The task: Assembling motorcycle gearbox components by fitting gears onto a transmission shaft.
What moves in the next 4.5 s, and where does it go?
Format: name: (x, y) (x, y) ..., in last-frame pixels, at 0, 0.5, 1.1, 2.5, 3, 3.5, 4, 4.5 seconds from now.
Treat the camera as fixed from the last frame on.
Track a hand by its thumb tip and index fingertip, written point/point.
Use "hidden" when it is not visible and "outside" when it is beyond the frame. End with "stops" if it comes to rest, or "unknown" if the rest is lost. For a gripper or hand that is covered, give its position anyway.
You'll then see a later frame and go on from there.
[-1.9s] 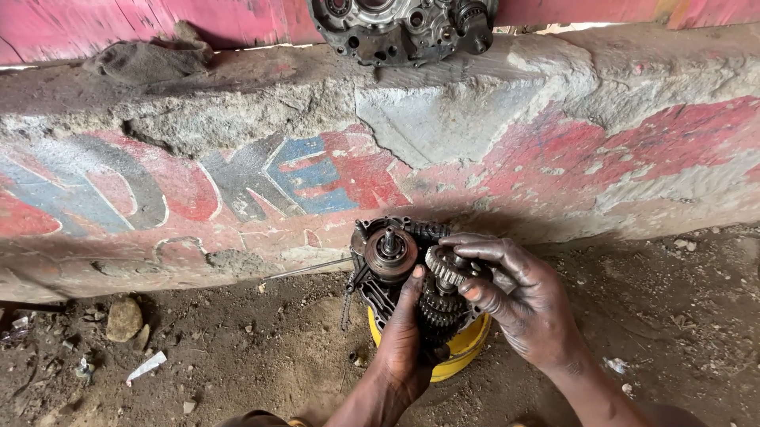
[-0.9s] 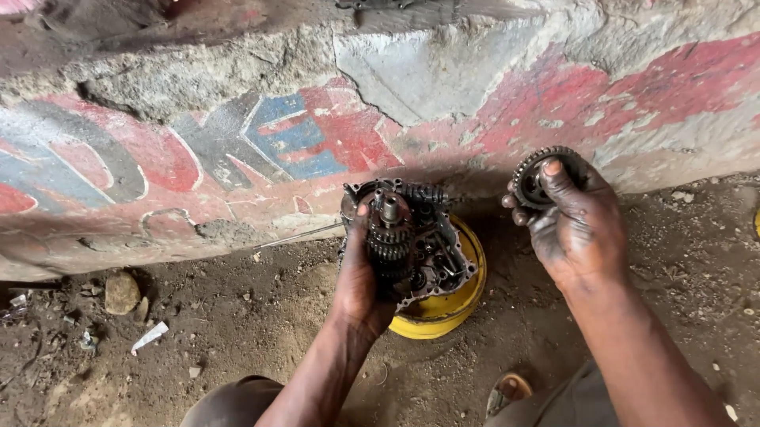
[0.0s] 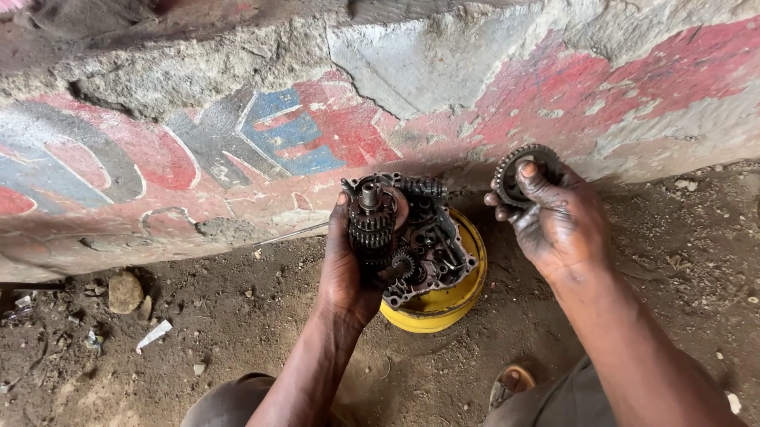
large steel gear: (527, 174) (469, 197) (428, 215) (403, 219) (407, 220) (423, 243) (417, 249) (413, 249)
transmission shaft with stacked gears: (372, 228) (411, 241) (416, 248) (398, 244) (402, 243) (406, 251) (398, 252) (395, 252)
left hand: (346, 187)/(392, 200) (383, 212)/(398, 227) (391, 214)/(420, 236) (371, 214)/(397, 225) (369, 216)/(394, 224) (382, 209)/(390, 234) (362, 203)/(369, 252) (361, 208)/(370, 252)
right hand: (521, 164)/(522, 166) (485, 197)/(477, 188) (436, 233)/(418, 199) (412, 250)/(411, 223) (413, 252)/(414, 220) (436, 245)/(433, 232) (428, 257)/(424, 243) (423, 257)/(420, 241)

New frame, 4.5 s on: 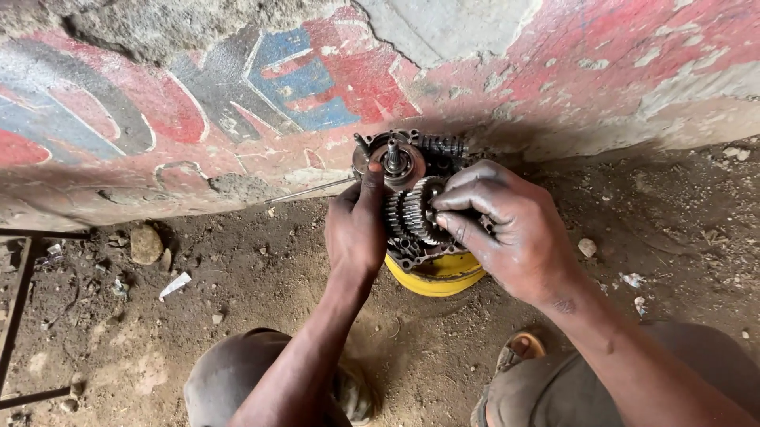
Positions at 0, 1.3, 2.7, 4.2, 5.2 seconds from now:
large steel gear: (427, 210) (492, 206) (554, 170) (545, 153) (551, 161)
transmission shaft with stacked gears: (407, 212) (460, 203) (517, 159) (513, 154) (518, 159)
left hand: (373, 163)/(381, 212) (434, 202)/(423, 168) (404, 284)/(387, 296) (380, 280)/(392, 288) (366, 270)/(364, 270)
right hand: (438, 219)/(435, 202) (500, 158)/(455, 156) (599, 115)/(524, 125) (565, 102)/(527, 124) (574, 110)/(545, 128)

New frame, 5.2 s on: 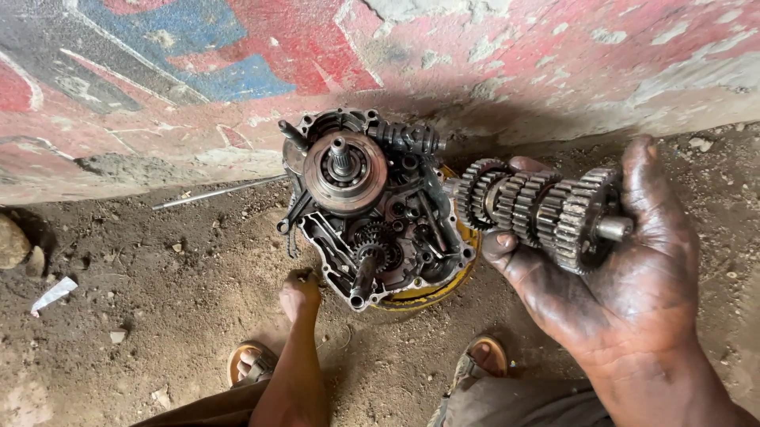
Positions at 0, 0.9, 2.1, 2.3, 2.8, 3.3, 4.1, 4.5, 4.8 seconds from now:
large steel gear: (588, 221) outside (675, 297) (611, 259) (576, 255) (529, 259) (490, 270) (488, 269) (483, 275)
transmission shaft with stacked gears: (534, 208) outside (587, 258) (551, 239) (528, 252) (495, 253) (475, 265) (479, 268) (476, 274)
small steel pinion gear: hidden (369, 226) (328, 207) (343, 209) (334, 198) (363, 212) (408, 234) (435, 218) (412, 199)
small metal bushing: hidden hidden hidden hidden hidden hidden (380, 291) (411, 309) (382, 283)
left hand: (311, 274)/(309, 274) (352, 205)/(349, 180) (291, 179)/(310, 193) (338, 211)/(351, 179) (306, 191)/(314, 187) (381, 233)/(379, 222) (341, 210)/(393, 214) (392, 323)/(408, 204) (395, 286)/(383, 182)
right hand: (645, 147)/(580, 163) outside outside/(604, 200) (679, 199)/(587, 193) (618, 189)/(556, 197) (572, 200)/(522, 206) (519, 217)/(495, 220) (517, 218)/(497, 216) (508, 220)/(483, 220)

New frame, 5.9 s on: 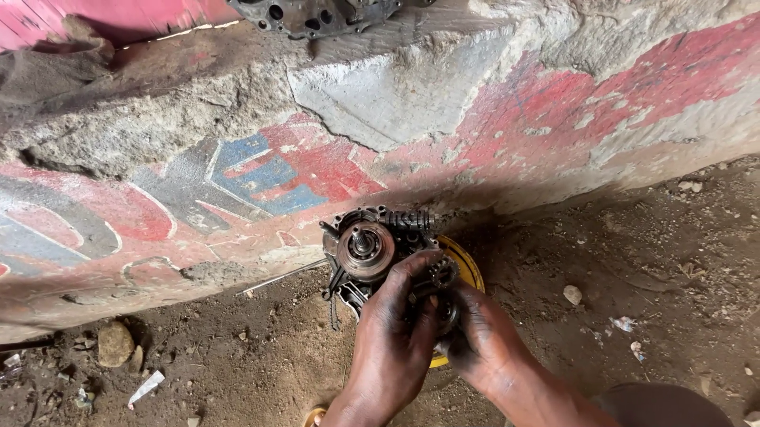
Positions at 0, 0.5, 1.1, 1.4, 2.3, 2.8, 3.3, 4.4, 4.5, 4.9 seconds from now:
large steel gear: (442, 313) (441, 312) (440, 310) (439, 308) (443, 309) hidden hidden hidden hidden (455, 282)
transmission shaft with stacked gears: (435, 314) (432, 314) (428, 313) (420, 310) (424, 316) (429, 321) (431, 323) (428, 323) (430, 322) (435, 286)
small steel pinion gear: (442, 273) (448, 314) (465, 321) (466, 321) (470, 317) (469, 319) (467, 320) (465, 324) (465, 323) (482, 305)
left hand: (428, 306)/(438, 258) (427, 303)/(442, 263) (441, 301)/(444, 282) (438, 293)/(444, 285) (445, 305)/(448, 289) (449, 305)/(454, 291) (454, 306)/(456, 285) (450, 306)/(454, 285) (444, 301)/(450, 290) (348, 252)/(358, 245)
right hand: (439, 278)/(426, 273) (445, 276)/(428, 272) (449, 268)/(433, 272) (448, 268)/(433, 269) (448, 262)/(433, 258) (449, 262)/(440, 268) (448, 263)/(434, 266) (446, 267)/(438, 271) (443, 267)/(434, 271) (468, 253)/(459, 255)

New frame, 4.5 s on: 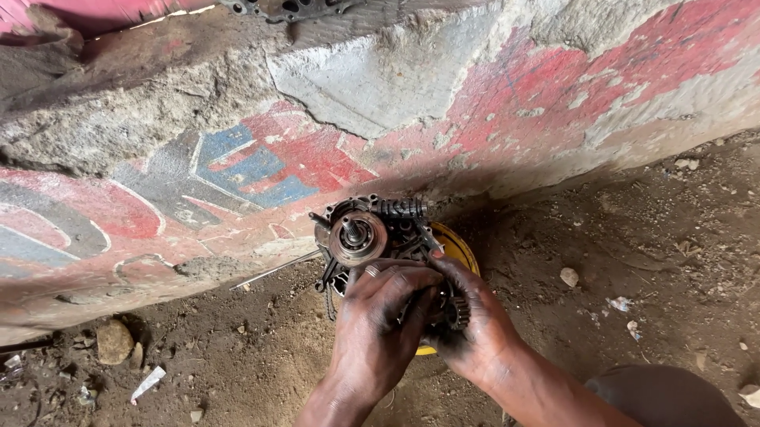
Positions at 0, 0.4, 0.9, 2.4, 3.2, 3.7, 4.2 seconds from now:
large steel gear: hidden (447, 271) (493, 239) (491, 244) (509, 232) (502, 235) (479, 252)
transmission shaft with stacked gears: (422, 312) (427, 275) (466, 246) (460, 248) (476, 238) (470, 240) (449, 258)
small steel pinion gear: (457, 312) (474, 293) (519, 264) (517, 267) (534, 257) (529, 260) (507, 276)
left hand: (433, 291)/(439, 280) (335, 245)/(345, 237) (358, 258)/(358, 246) (312, 239)/(311, 225) (344, 244)/(348, 234) (376, 260)/(378, 247) (389, 261)/(395, 255)
right hand: (433, 256)/(424, 260) (458, 241)/(450, 243) (504, 207)/(474, 220) (496, 208)/(463, 221) (519, 199)/(485, 209) (513, 203)/(484, 216) (489, 220)/(457, 237)

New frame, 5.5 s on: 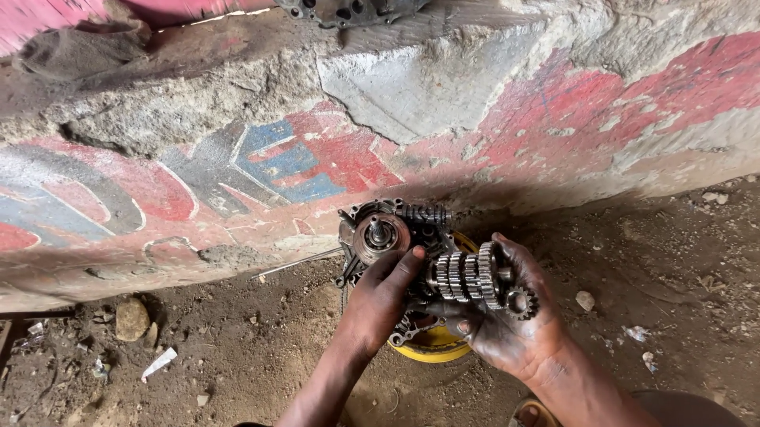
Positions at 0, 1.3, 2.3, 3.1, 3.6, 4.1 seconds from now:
large steel gear: (489, 275) (444, 279) (471, 265) (358, 299) (333, 269) (327, 293)
transmission shaft with stacked gears: (462, 276) (422, 285) (444, 268) (390, 276) (361, 247) (366, 270)
small steel pinion gear: (521, 304) (480, 321) (475, 308) (472, 301) (493, 289) hidden
left hand: (420, 250)/(422, 256) (402, 256)/(421, 260) (419, 260)/(411, 246) (330, 247)/(408, 234) (299, 229)/(353, 228) (309, 243)/(380, 231)
right hand: (492, 238)/(446, 253) (471, 266)/(431, 282) (485, 242)/(453, 240) (426, 311)/(450, 232) (473, 253)/(469, 249) (454, 242)/(436, 214)

